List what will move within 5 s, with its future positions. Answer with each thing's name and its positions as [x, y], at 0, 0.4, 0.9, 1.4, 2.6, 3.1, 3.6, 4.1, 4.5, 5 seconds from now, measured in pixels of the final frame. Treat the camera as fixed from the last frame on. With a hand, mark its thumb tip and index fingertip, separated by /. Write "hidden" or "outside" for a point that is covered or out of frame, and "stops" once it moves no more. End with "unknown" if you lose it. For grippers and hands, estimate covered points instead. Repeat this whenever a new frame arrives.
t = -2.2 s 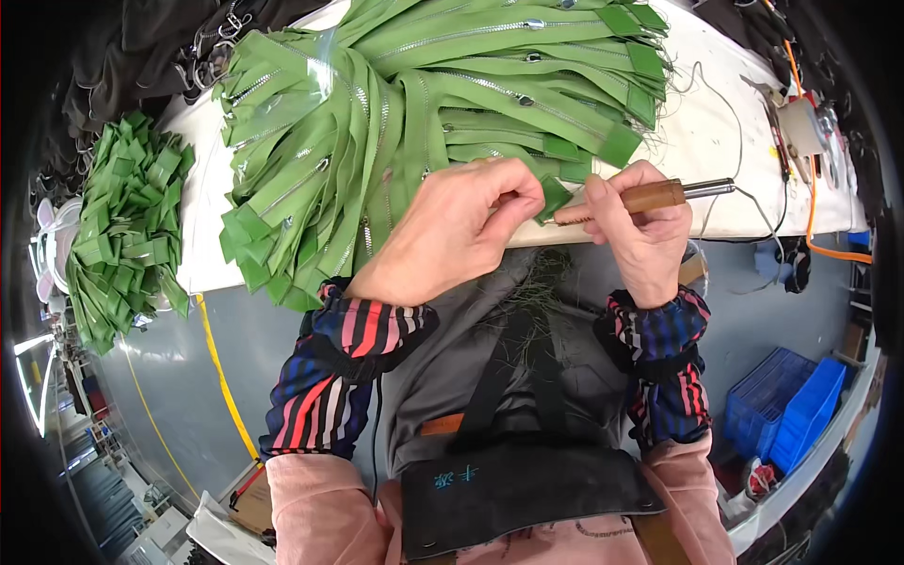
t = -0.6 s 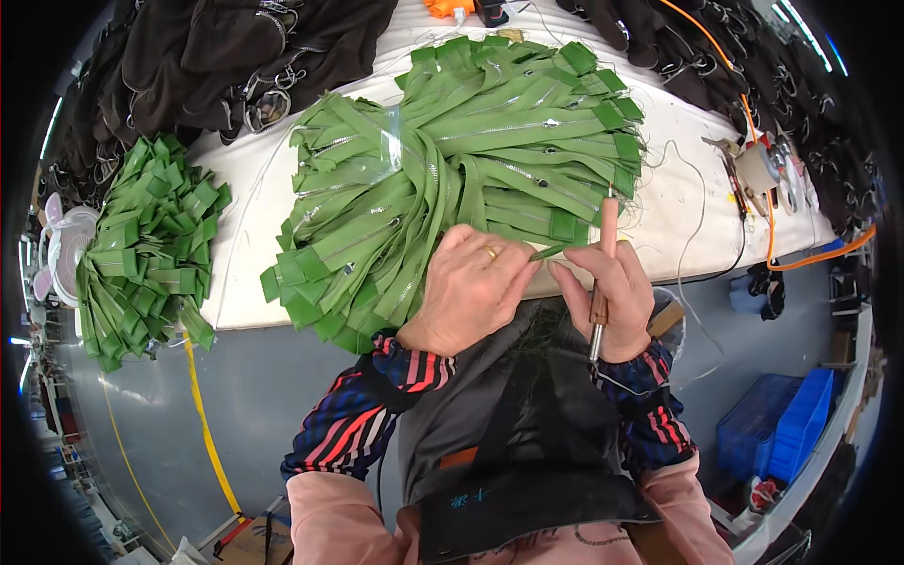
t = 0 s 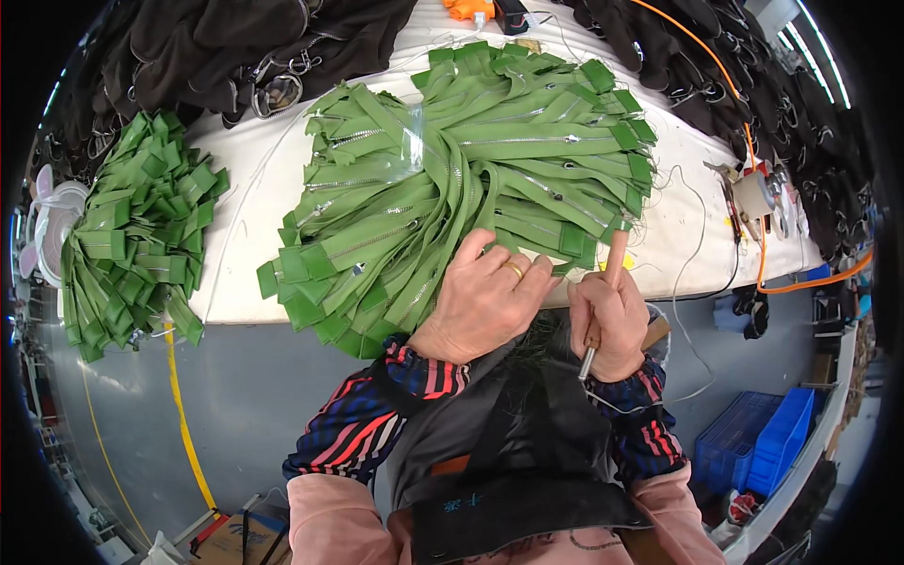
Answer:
wooden-handled heat tool: [605, 297] [612, 302] [606, 293] [660, 320] [693, 294] [650, 277] [641, 272] [639, 271] [639, 270] [660, 269]
green zipper with end tab: [561, 270] [561, 270] [558, 275] [560, 280] [570, 264] [575, 267] [578, 268] [579, 268] [579, 268] [567, 273]
left hand: [545, 282]/[543, 260] [541, 285]/[544, 265] [543, 291]/[550, 268] [534, 295]/[543, 268] [558, 303]/[579, 285] [561, 280]/[564, 274] [564, 278]/[564, 273] [564, 277]/[564, 272] [563, 277]/[564, 273] [544, 301]/[563, 268]
right hand: [570, 302]/[580, 291] [577, 282]/[586, 285] [572, 274]/[582, 279] [610, 301]/[635, 296] [704, 286]/[685, 275] [630, 260]/[625, 270] [613, 262]/[611, 272] [610, 263]/[609, 272] [610, 260]/[609, 272] [656, 254]/[647, 267]

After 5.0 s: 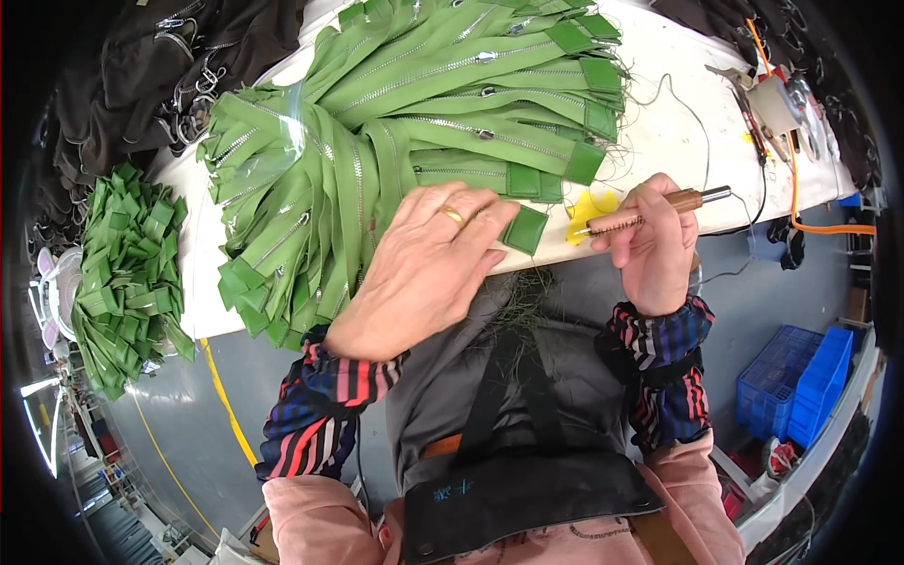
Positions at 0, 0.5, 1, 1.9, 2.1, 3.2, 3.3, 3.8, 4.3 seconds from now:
wooden-handled heat tool: [654, 209] [662, 205] [661, 199] [624, 195] [620, 194] [642, 197] [647, 197] [618, 213] [610, 216]
green zipper with end tab: [523, 229] [505, 240] [506, 237] [513, 239] [515, 239] [508, 226] [510, 225] [521, 234] [521, 236]
left hand: [498, 267]/[515, 223] [475, 259]/[488, 235] [492, 217]/[501, 201] [514, 199]/[506, 203] [513, 198]/[506, 205] [485, 277]/[510, 251] [493, 283]/[520, 253] [497, 247]/[502, 242] [499, 246]/[501, 242]
right hand: [647, 188]/[637, 207] [658, 180]/[644, 198] [657, 174]/[641, 190] [582, 179]/[587, 195] [577, 180]/[583, 195] [624, 172]/[612, 185] [631, 172]/[616, 185] [577, 202]/[579, 216] [565, 213]/[571, 228]

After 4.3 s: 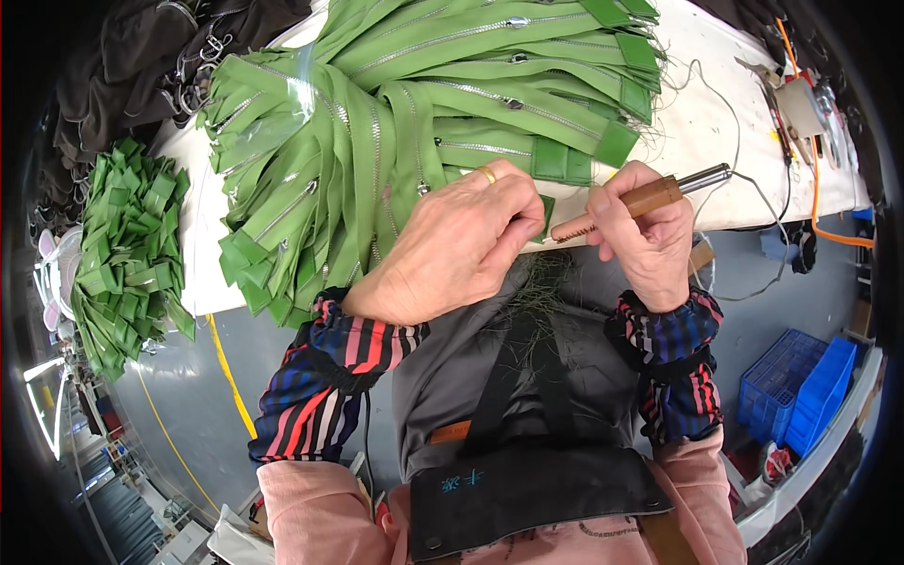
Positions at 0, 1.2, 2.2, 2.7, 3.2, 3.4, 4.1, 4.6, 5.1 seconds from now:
wooden-handled heat tool: [640, 202] [685, 191] [693, 190] [679, 190] [686, 188] [680, 194] [678, 194] [647, 205] [642, 204]
green zipper with end tab: [544, 216] [532, 209] [445, 261] [404, 287] [404, 287] hidden hidden hidden hidden
green zipper with end tab: [549, 158] [549, 158] [539, 194] [537, 199] [538, 191] [539, 191] [540, 188] [545, 198] [549, 197]
left hand: [520, 226]/[523, 222] [523, 234]/[521, 217] [530, 247]/[541, 202] [539, 224]/[532, 201] [533, 219]/[533, 216] [525, 213]/[518, 209] [532, 211]/[527, 204] [528, 201]/[517, 199] [532, 198]/[521, 195]
right hand: [592, 194]/[598, 211] [678, 167]/[665, 184] [689, 163]/[673, 175] [674, 167]/[658, 176] [683, 163]/[665, 175] [669, 166]/[653, 178] [666, 167]/[648, 179] [598, 187]/[604, 199] [594, 188]/[601, 199]

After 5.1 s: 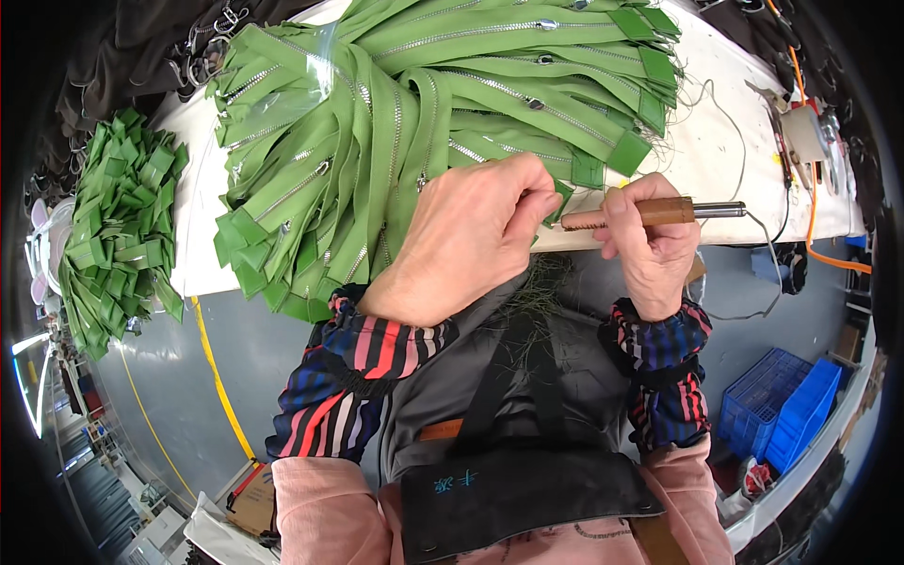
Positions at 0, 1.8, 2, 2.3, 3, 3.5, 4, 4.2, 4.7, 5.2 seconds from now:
wooden-handled heat tool: [650, 213] [662, 203] [661, 202] [660, 202] [691, 204] [697, 203] [693, 203] [687, 211] [641, 213] [638, 212]
green zipper with end tab: [559, 199] [557, 210] [556, 210] [555, 210] [531, 213] [540, 208] [546, 199] [550, 198] [545, 207] hidden
left hand: [543, 199]/[532, 195] [557, 173]/[548, 179] unknown
right hand: [604, 194]/[610, 206] [623, 177]/[626, 189] [620, 176]/[624, 188] [622, 178]/[625, 189] [684, 177]/[669, 185] [693, 174]/[678, 183] [691, 175]/[677, 184] [683, 187]/[665, 193] [600, 198]/[597, 208] [589, 197]/[598, 211]

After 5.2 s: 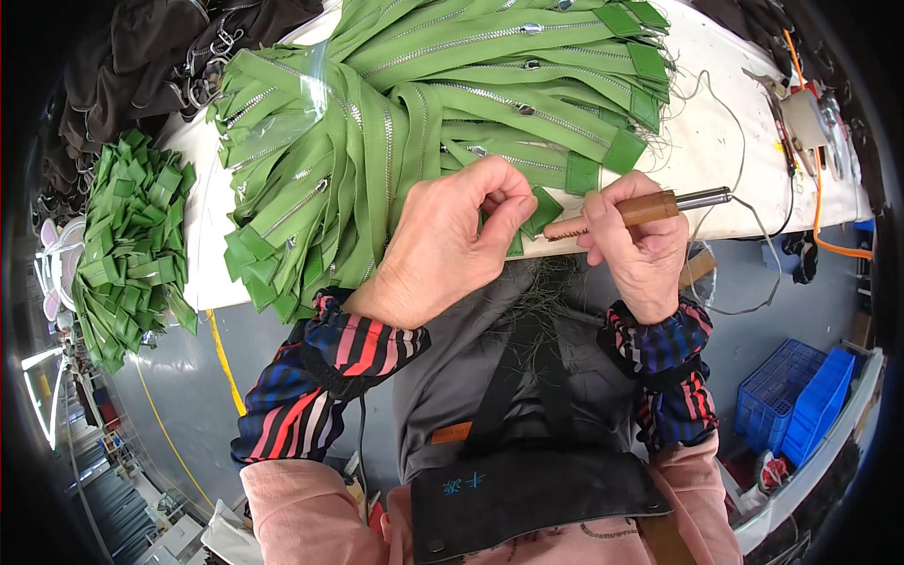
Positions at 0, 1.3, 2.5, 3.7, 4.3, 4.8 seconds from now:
wooden-handled heat tool: [636, 212] [659, 198] [707, 192] [682, 195] [699, 199] [706, 199]
green zipper with end tab: hidden [542, 217] [443, 174] hidden hidden hidden
green zipper with end tab: [582, 174] [582, 174] [582, 174] [588, 185] [584, 175] [561, 227]
right hand: [585, 200]/[595, 213] [622, 177]/[619, 191] [703, 165]/[689, 174] [650, 169]/[643, 184] [677, 170]/[667, 179] [701, 173]/[686, 182]

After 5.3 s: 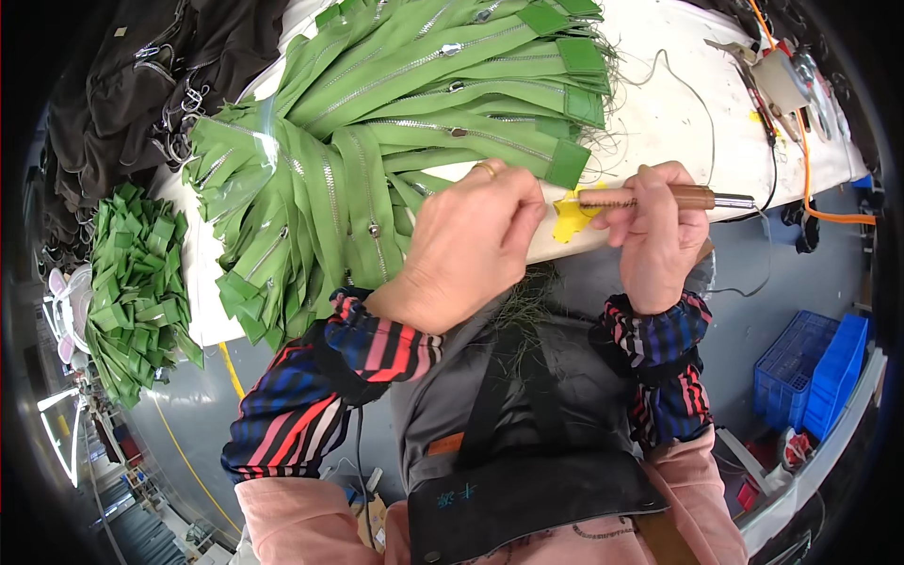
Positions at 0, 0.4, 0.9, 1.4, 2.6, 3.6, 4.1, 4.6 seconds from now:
wooden-handled heat tool: [664, 198] [636, 196] [633, 194] [641, 192] [671, 196] [676, 190] [669, 188] [667, 190]
green zipper with end tab: [520, 239] [524, 238] [525, 238] [523, 237] [512, 241] [478, 247] [508, 236] [519, 231]
left hand: [533, 209]/[525, 204] [522, 198]/[514, 203] [525, 196]/[516, 201] [518, 187]/[513, 197] [474, 260]/[496, 236] [444, 262]/[463, 235] [491, 227]/[501, 202] [496, 244]/[505, 221]
right hand: [643, 170]/[632, 184] [596, 178]/[594, 195] [589, 179]/[589, 193] [598, 175]/[599, 192] [659, 170]/[644, 177] [665, 164]/[651, 178] [661, 160]/[647, 176] [660, 161]/[643, 173]

